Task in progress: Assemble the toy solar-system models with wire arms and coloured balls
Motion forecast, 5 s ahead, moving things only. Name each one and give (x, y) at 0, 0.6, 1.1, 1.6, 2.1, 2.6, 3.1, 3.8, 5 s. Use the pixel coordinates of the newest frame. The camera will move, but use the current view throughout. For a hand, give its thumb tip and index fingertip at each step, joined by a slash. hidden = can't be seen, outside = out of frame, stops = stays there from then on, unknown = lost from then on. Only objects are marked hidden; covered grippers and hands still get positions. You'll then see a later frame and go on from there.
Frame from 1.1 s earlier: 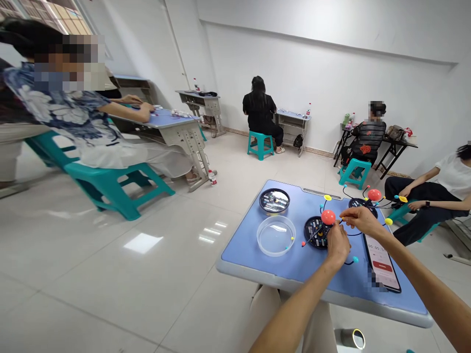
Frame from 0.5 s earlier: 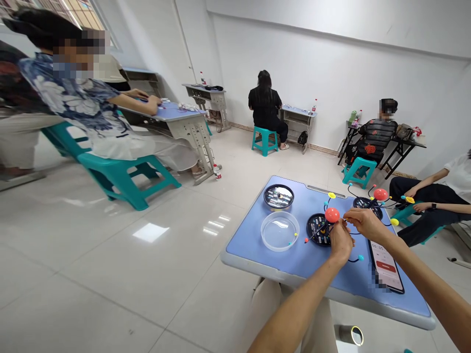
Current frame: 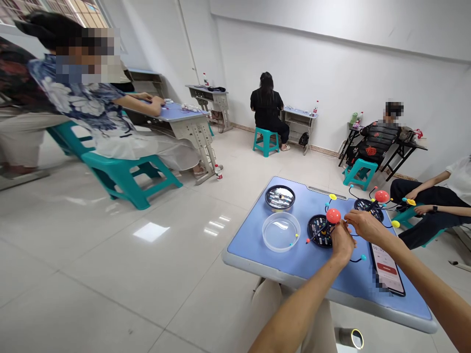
small teal ball: (291, 245) (291, 245) (291, 245) (290, 241) (288, 234) (341, 254) (351, 244) (340, 227) hidden
left hand: (345, 223)/(352, 228) (345, 234)/(348, 225) (293, 281)/(305, 270) (272, 254)/(277, 242) (275, 262)/(277, 250) (324, 297)/(332, 292) (328, 286)/(335, 284) (333, 249)/(328, 231) (335, 231)/(340, 239)
right hand: (350, 222)/(347, 227) (359, 215)/(351, 208) (297, 232)/(298, 240) (283, 248)/(282, 244) (289, 233)/(285, 229) (344, 254)/(337, 250) (354, 247)/(345, 243) (340, 228)/(337, 227) (340, 228)/(333, 240)

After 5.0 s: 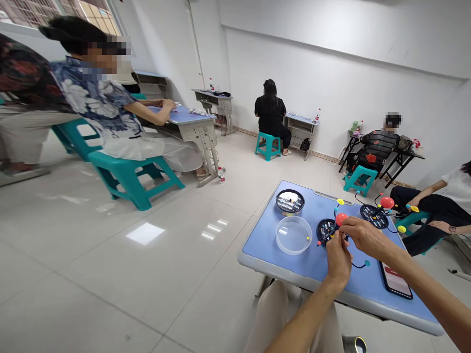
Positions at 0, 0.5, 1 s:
left hand: (345, 233)/(350, 241) (345, 237)/(350, 242) (340, 248)/(340, 235)
right hand: (351, 230)/(344, 242) (353, 231)/(350, 242) (333, 221)/(335, 230)

